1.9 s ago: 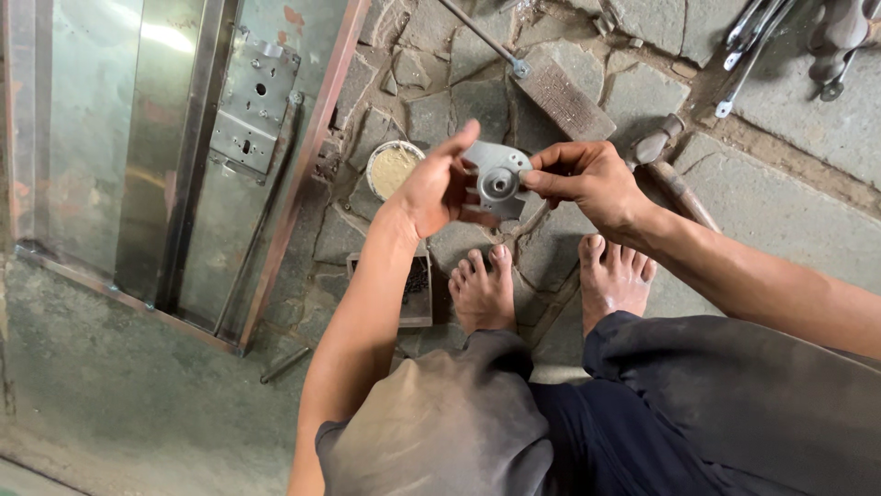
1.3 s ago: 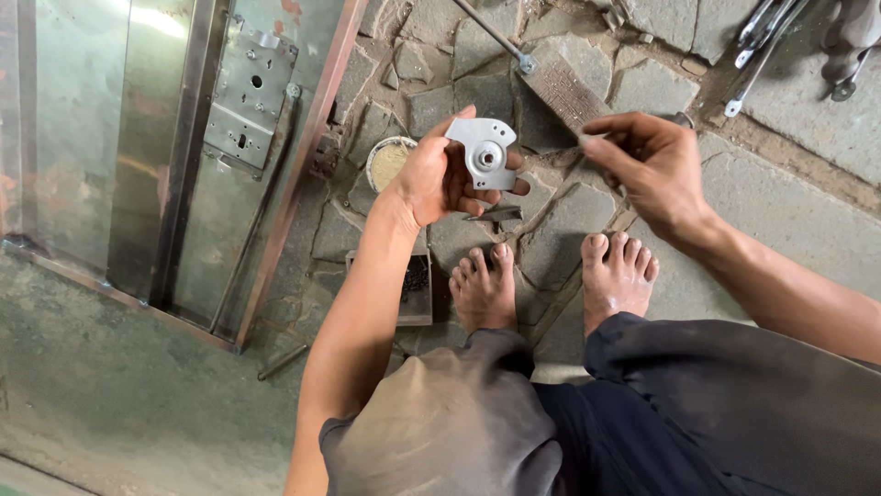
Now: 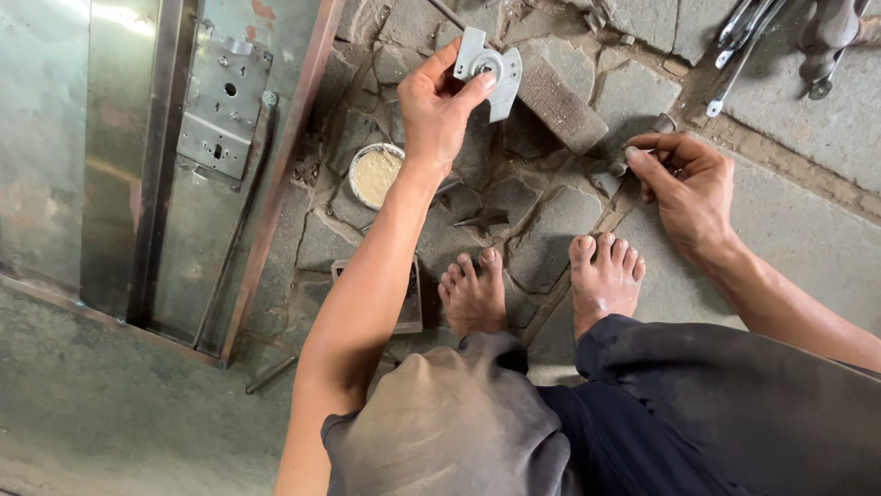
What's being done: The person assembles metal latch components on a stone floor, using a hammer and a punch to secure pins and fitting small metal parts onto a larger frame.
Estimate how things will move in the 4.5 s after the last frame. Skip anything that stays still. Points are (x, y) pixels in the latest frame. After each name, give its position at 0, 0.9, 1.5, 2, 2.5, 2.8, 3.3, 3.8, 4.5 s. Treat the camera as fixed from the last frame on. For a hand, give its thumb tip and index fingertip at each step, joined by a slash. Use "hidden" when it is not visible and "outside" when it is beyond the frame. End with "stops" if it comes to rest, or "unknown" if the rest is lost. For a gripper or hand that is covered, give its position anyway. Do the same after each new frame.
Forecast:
ball-peen hammer with dark wooden handle: (636, 154) (661, 206) (558, 161) (554, 163) (555, 151) (517, 151) (545, 144) (535, 127) (527, 152)
left hand: (489, 79)/(476, 39) (490, 70)/(480, 79) (495, 72)/(486, 69) (497, 74)/(492, 65) (496, 73)/(492, 66) (499, 70)/(495, 63) (498, 68)/(493, 51) stops
right hand: (635, 154)/(634, 144) (676, 207)/(707, 184) (634, 158)/(630, 101) (632, 155)/(629, 95) (638, 163)/(656, 113) (637, 153)/(637, 94) (642, 145)/(641, 88) (672, 147)/(669, 99) (631, 142)/(631, 84)

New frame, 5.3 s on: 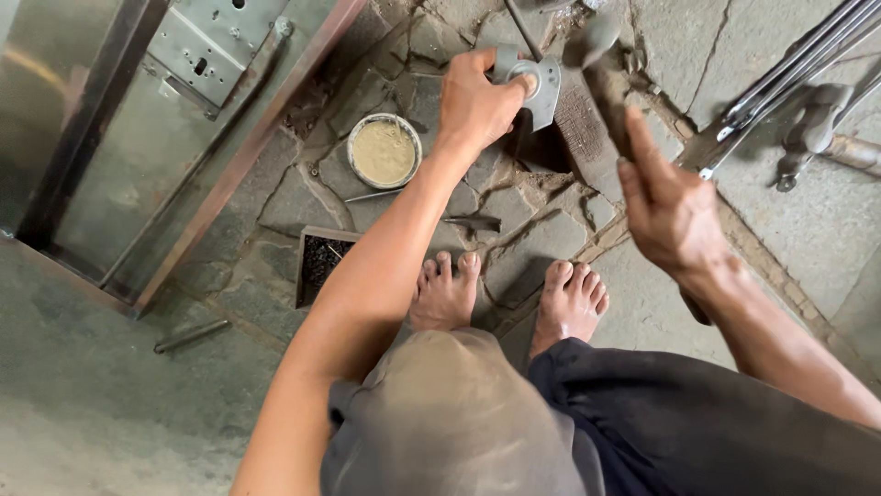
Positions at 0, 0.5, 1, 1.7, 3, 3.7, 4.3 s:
ball-peen hammer with dark wooden handle: (626, 138) (658, 146) (623, 156) (613, 151) (613, 155) (654, 144) (626, 184)
right hand: (640, 173)/(649, 115) (653, 184)/(676, 129) (643, 183)/(652, 130) (638, 181)/(643, 127) (620, 179)/(627, 127) (644, 169)/(663, 132) (638, 201)/(652, 141)

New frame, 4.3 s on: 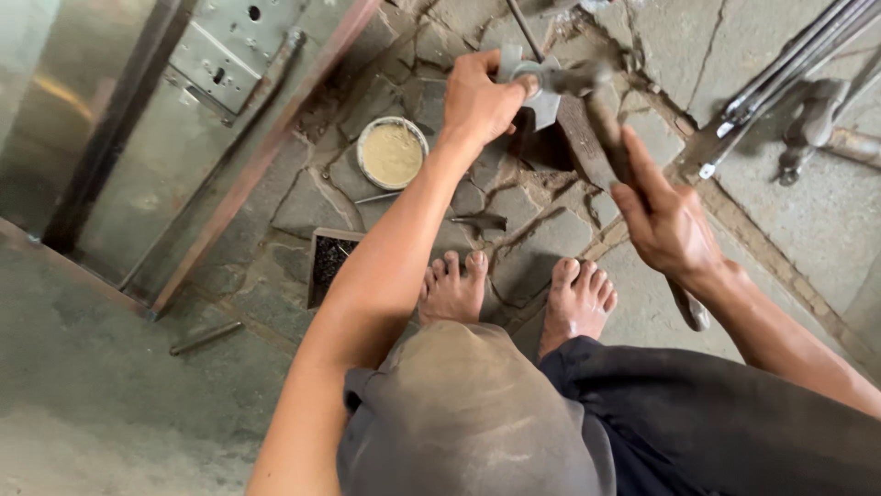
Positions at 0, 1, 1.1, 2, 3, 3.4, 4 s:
grey metal latch plate with round hub: (530, 85) (531, 87) (532, 88) (530, 85) outside (535, 42) (526, 5)
ball-peen hammer with dark wooden handle: (626, 172) (738, 167) (634, 152) (670, 184) (764, 251) stops
straight steel rod with flattened eye: (524, 25) (524, 25) (524, 25) (524, 25) (729, 182) (606, 224) (589, 223)
left hand: (532, 78)/(528, 73) (530, 81)/(526, 69) (533, 79)/(530, 76) (529, 73)/(522, 69) outside outside/(537, 68) (542, 6)/(508, 37)
right hand: (642, 198)/(653, 138) (651, 193)/(671, 137) (634, 188)/(642, 131) (664, 212)/(689, 162) (701, 102)/(676, 146) (587, 167)/(575, 201) (564, 178)/(557, 217)

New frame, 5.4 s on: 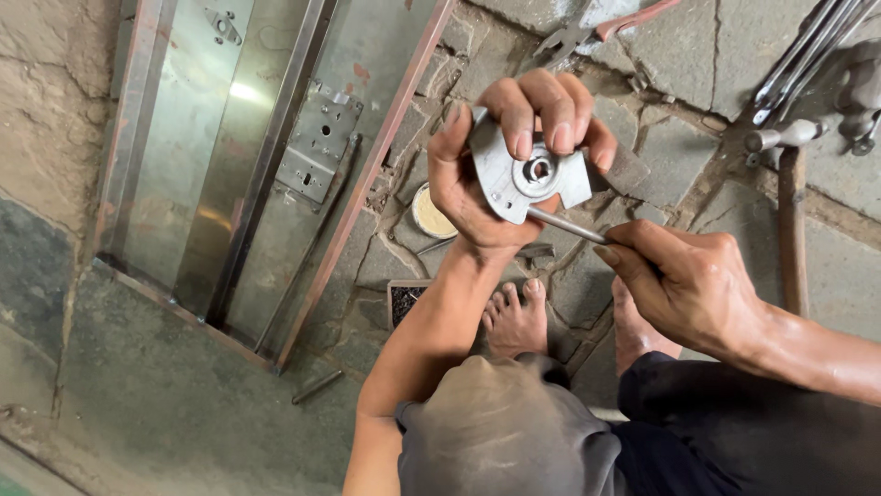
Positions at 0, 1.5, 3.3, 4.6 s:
grey metal latch plate with round hub: (533, 168) (668, 81) hidden (873, 130)
straight steel rod with flattened eye: (606, 241) (748, 156) hidden outside
bent steel rod with flattened eye: (311, 244) (313, 242) hidden (513, 71)
left hand: (456, 110)/(515, 168) (404, 132)/(405, 129) (468, 157)/(472, 161) (527, 66)/(516, 82)
right hand: (608, 254)/(614, 238) (766, 193)/(762, 211) (508, 327)/(484, 311) (610, 213)/(601, 204)

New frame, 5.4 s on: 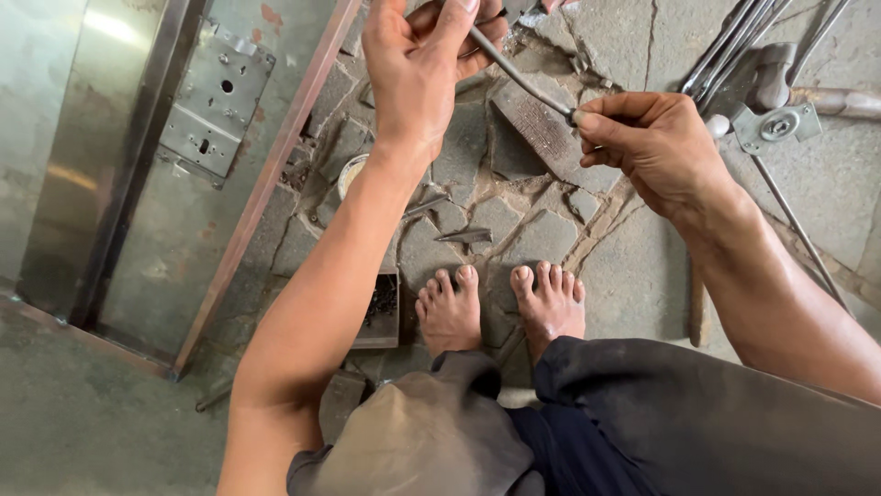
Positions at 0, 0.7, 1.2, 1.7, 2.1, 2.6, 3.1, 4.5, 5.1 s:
grey metal latch plate with round hub: (776, 125) (776, 125) (776, 125) (776, 125) (776, 125) (776, 125) (691, 137) (484, 120) (488, 118)
ball-peen hammer with dark wooden handle: (702, 255) (702, 255) (702, 255) (702, 255) (702, 255) (702, 255) (702, 255) (702, 255) (728, 213)
straight steel rod with flattened eye: (800, 231) (800, 231) (800, 231) (800, 231) (800, 231) (804, 231) (710, 239) (560, 248) (559, 241)
bent steel rod with flattened eye: (475, 34) (459, 36) (440, 40) (448, 47) (440, 34) (423, 27) (465, 62) stops
left hand: outside (442, 7)/outside (432, 20)/(421, 23) (434, 20)/(444, 24) (437, 15)/(443, 12) (436, 11)/(425, 13) (477, 89)/(472, 53) (476, 115)/(480, 126) (487, 111)/(495, 119)
right hand: (586, 118)/(581, 114) (568, 117)/(559, 114) (504, 103)/(505, 94) (511, 120)/(517, 109) (606, 142)/(621, 122) (788, 209)/(797, 209) (695, 194)/(682, 216) (542, 208)/(539, 231) (719, 211)/(746, 197)

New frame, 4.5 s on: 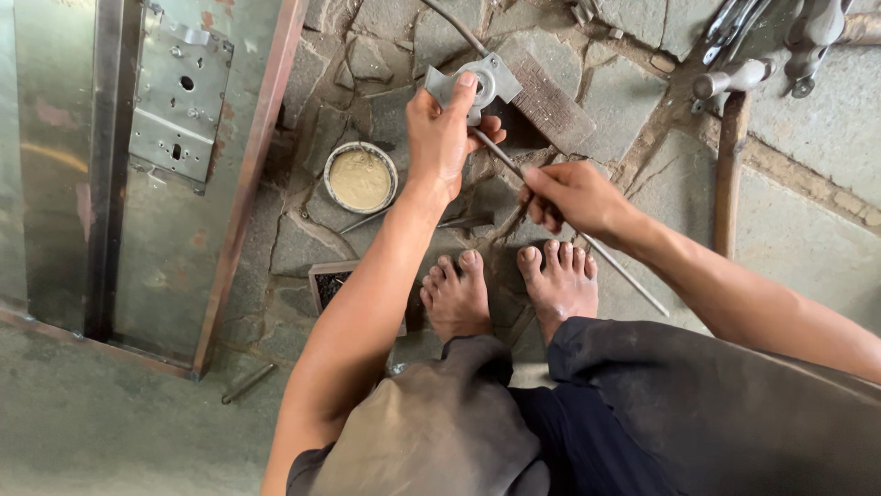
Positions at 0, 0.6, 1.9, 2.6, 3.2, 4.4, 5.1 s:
ball-peen hammer with dark wooden handle: (730, 165) (775, 166) (619, 123) (604, 130) (723, 64) (662, 142) (672, 87)
straight steel rod with flattened eye: (569, 220) (565, 216) (556, 221) (558, 225) (551, 224) stops
left hand: (466, 77)/(473, 88) (478, 71)/(488, 78) stops
right hand: (547, 175)/(545, 200) (748, 162)/(780, 142) (647, 159)/(650, 108) (650, 147)/(645, 95) (668, 137)/(666, 79) (667, 158)/(675, 128) (666, 143)/(683, 74)

